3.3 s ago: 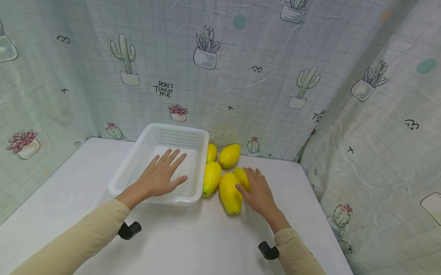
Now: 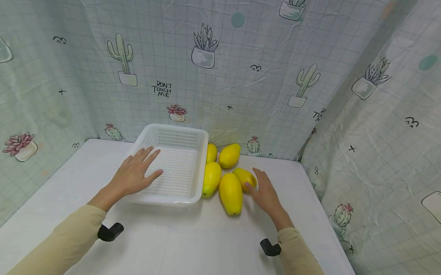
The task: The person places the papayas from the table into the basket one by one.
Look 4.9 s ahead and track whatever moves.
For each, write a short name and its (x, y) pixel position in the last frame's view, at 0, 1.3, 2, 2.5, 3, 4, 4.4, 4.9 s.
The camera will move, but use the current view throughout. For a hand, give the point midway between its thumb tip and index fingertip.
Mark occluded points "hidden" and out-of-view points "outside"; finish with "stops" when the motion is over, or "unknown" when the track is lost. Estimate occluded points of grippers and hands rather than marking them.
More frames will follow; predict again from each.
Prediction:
left hand: (158, 162) (145, 161) (138, 160) (132, 158) (125, 158) stops

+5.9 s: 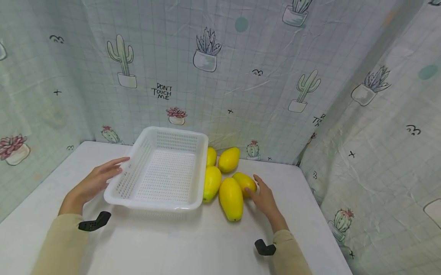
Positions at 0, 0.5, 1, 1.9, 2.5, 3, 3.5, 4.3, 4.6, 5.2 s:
yellow papaya: (244, 184) (244, 184) (244, 184) (244, 183) (246, 181) (245, 179) (246, 176) (238, 170) (236, 170) (234, 168)
right hand: (249, 182) (248, 182) (246, 182) (246, 182) (248, 181) (248, 179) (248, 176) (241, 170) (238, 169) (237, 167)

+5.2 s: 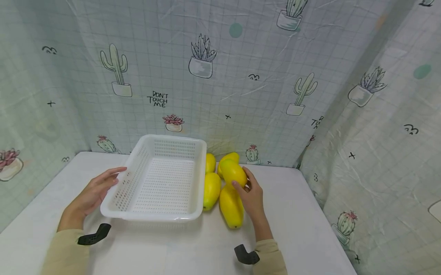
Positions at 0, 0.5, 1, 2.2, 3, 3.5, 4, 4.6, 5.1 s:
yellow papaya: (234, 174) (231, 174) (227, 173) (217, 176) (213, 178) (208, 180) (204, 182) (202, 182) (200, 183)
right hand: (237, 173) (234, 173) (231, 173) (220, 175) (216, 178) (211, 180) (208, 181) (206, 182) (205, 183)

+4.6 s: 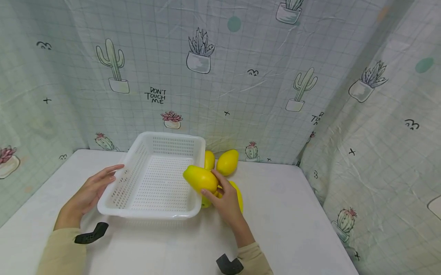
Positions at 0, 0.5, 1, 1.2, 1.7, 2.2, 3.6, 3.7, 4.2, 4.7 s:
yellow papaya: (201, 180) (199, 180) (196, 182) (195, 183) (192, 185) (188, 186) (180, 194) (180, 195) (178, 197) (169, 185)
right hand: (205, 179) (203, 180) (201, 182) (200, 183) (197, 185) (192, 186) (182, 195) (182, 196) stops

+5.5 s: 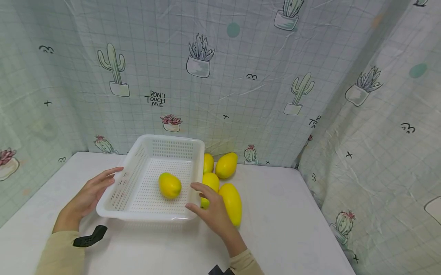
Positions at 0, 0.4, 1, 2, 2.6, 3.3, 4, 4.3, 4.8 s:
right hand: (186, 195) (190, 194) (194, 192) (201, 190) (205, 190) (209, 190) (216, 190) (217, 189) (222, 188)

